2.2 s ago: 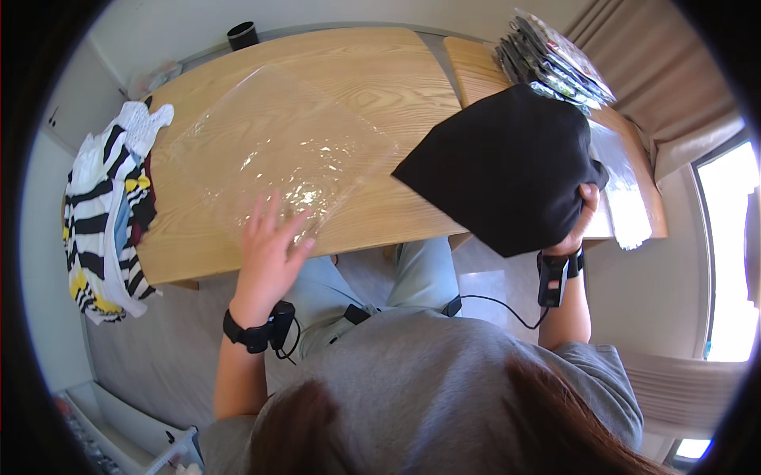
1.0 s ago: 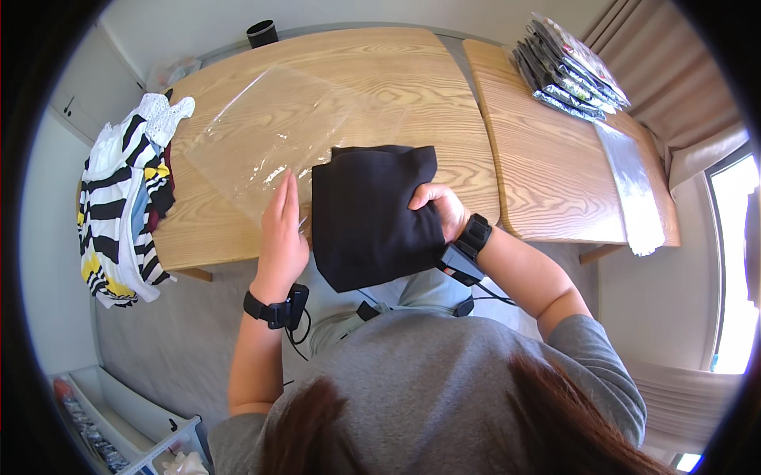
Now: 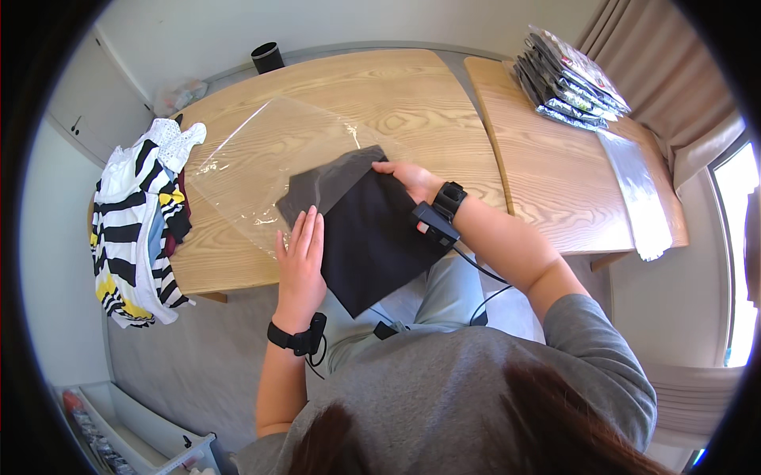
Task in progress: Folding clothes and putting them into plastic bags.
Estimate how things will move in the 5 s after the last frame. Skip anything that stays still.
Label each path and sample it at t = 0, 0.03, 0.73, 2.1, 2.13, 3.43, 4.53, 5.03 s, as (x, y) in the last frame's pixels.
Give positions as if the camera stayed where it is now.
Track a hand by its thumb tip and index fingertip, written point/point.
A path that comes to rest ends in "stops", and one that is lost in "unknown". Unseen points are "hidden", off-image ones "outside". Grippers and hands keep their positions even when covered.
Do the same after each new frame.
folded black garment: (360, 228) (360, 222) (323, 198) (230, 183) (230, 182) (235, 191) (228, 186) (237, 190)
clear plastic bag: (285, 172) (285, 171) (276, 182) (235, 203) (236, 203) (249, 208) (257, 211) (281, 226)
left hand: (308, 256)/(318, 215) (307, 256)/(319, 216) (304, 264)/(318, 230) (284, 307)/(288, 276) (284, 308)/(287, 277) (295, 307)/(300, 278) (256, 326)/(249, 294) (262, 287)/(255, 263)
right hand: (373, 165)/(358, 181) (374, 160)/(358, 174) (344, 185)/(341, 187) (244, 193)/(245, 202) (243, 194)/(245, 203) (247, 169)/(248, 146) (309, 318)/(288, 305) (372, 187)/(378, 199)

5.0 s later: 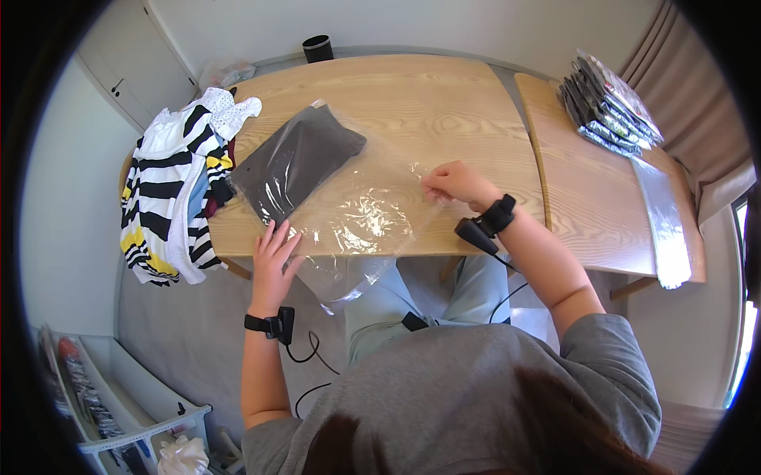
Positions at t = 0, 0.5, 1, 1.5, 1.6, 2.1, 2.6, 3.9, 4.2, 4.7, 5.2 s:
folded black garment: (295, 160) (410, 173) (413, 179) (408, 171) (409, 164) (416, 171) (449, 140) (445, 198) (439, 199) (442, 188) (434, 189)
clear plastic bag: (333, 202) (423, 237) (401, 220) (416, 118) (416, 112) (423, 122) (447, 181) (446, 191) (444, 195) (446, 187) (438, 187)
left hand: (301, 259)/(298, 234) (345, 246)/(349, 236) (311, 139)/(316, 139) (272, 69)/(283, 80) (278, 70)/(288, 81) (283, 70)/(292, 82) (327, 179)/(331, 175) (355, 211)/(360, 234) (356, 211)/(361, 234) (419, 217)/(429, 187) (421, 233)/(432, 194)
right hand: (425, 179)/(428, 192) (533, 256)/(526, 254) (476, 211)/(471, 179) (534, 82)/(521, 103) (534, 84)/(521, 105) (538, 85)/(518, 102) (545, 172)/(532, 165) (522, 212)/(522, 225) (441, 235)/(449, 203) (437, 221)/(442, 190) (444, 221)/(443, 187)

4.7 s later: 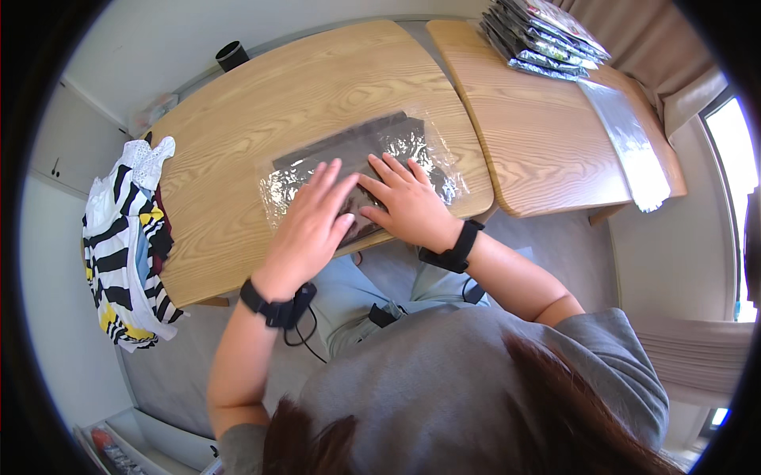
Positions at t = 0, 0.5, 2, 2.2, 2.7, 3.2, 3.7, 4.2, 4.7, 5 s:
folded black garment: (357, 176) (352, 179) (353, 181) (356, 180) (351, 184) (353, 184) (362, 181) (365, 181) (363, 179) (357, 145)
clear plastic bag: (360, 173) (355, 176) (355, 179) (359, 178) (352, 181) (354, 182) (364, 180) (366, 179) (363, 178) (360, 145)
left hand: (340, 215)/(342, 179) (354, 226)/(355, 181) (346, 217)/(348, 176) (342, 208)/(345, 167) (346, 225)/(343, 170) (344, 213)/(341, 162) (292, 237)/(279, 226) (285, 248)/(261, 232) (290, 227)/(277, 220) (338, 194)/(332, 163)
right hand: (366, 210)/(363, 175) (374, 207)/(364, 170) (374, 208)/(366, 171) (373, 197)/(368, 163) (369, 197)/(364, 157) (377, 188)/(369, 148) (453, 176)/(459, 167) (468, 191)/(473, 183) (456, 175)/(463, 181) (389, 185)/(388, 155)

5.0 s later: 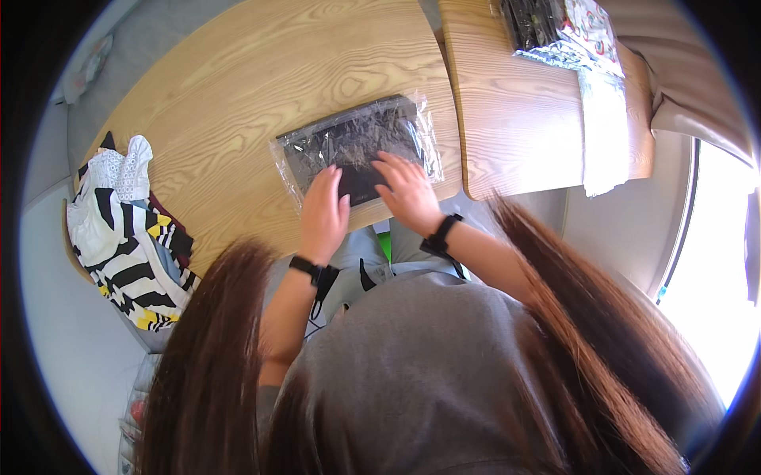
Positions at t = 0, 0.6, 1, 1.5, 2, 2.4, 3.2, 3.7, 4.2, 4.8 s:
left hand: (342, 197)/(334, 171) (357, 177)/(354, 137) (357, 181)/(354, 143) (357, 176)/(353, 139) (350, 182)/(352, 149) (342, 178)/(344, 146) (342, 172)/(343, 141) (318, 225)/(314, 206) (301, 203)/(299, 196) (260, 154)/(250, 153)
right hand: (382, 186)/(381, 162) (361, 171)/(357, 143) (361, 175)/(356, 147) (360, 174)/(354, 146) (369, 178)/(357, 153) (365, 170)/(355, 144) (366, 168)/(355, 140) (433, 185)/(425, 171) (428, 170)/(428, 165) (426, 105)/(427, 104)

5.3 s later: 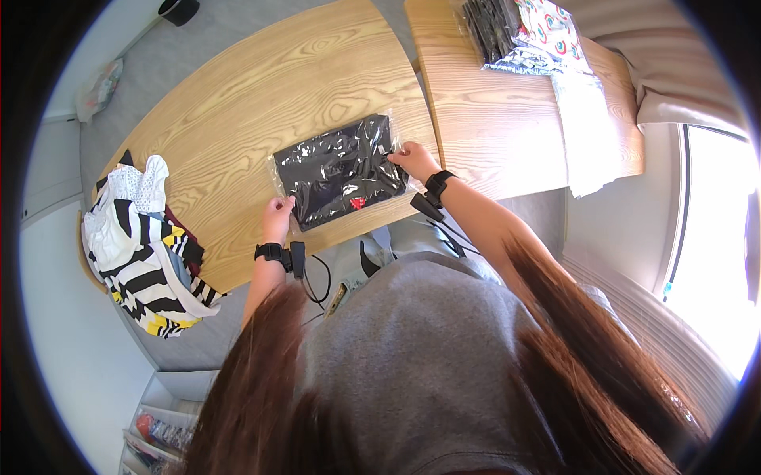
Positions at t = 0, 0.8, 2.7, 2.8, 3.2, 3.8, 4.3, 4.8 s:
folded black garment: (341, 171) (359, 143) (543, 20) stops
clear plastic bag: (341, 170) (363, 143) (542, 20) stops
black, white and yellow striped sweater: (133, 264) (133, 264) (133, 264) (133, 264) (133, 272) (134, 265) (291, 153) (343, 156)
left hand: (293, 197)/(288, 203) (314, 178)/(310, 191) (224, 193)/(223, 192) (220, 198)/(219, 197) (184, 255)/(179, 253) (168, 181)/(171, 175) (373, 191)/(376, 188) (260, 148)/(251, 138)
right hand: (388, 159)/(401, 159) (382, 142)/(372, 150) (514, 77)/(505, 77) (510, 81)/(502, 80) (462, 94)/(454, 97) (436, 124)/(430, 129) (396, 142)/(400, 141) (378, 103)/(383, 94)

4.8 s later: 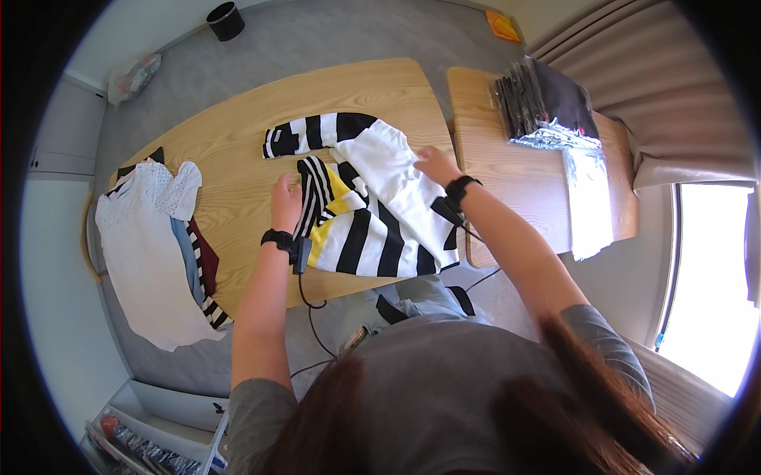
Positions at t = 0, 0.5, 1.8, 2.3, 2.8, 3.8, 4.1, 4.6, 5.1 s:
black, white and yellow striped sweater: (375, 208) (377, 215) (352, 192) (344, 181) (347, 186) stops
left hand: (298, 185)/(291, 173) (294, 177)/(291, 184) (238, 182)/(244, 169) (250, 222)/(249, 214) (277, 268)/(273, 270) (268, 282)/(262, 289) stops
right hand: (415, 163)/(419, 155) (368, 129)/(373, 115) (394, 73)/(394, 74) (457, 175)/(457, 175) (441, 258)/(450, 262) (454, 226)/(448, 229) (452, 198)/(439, 201) (471, 224)/(471, 225) (432, 274)/(436, 267)

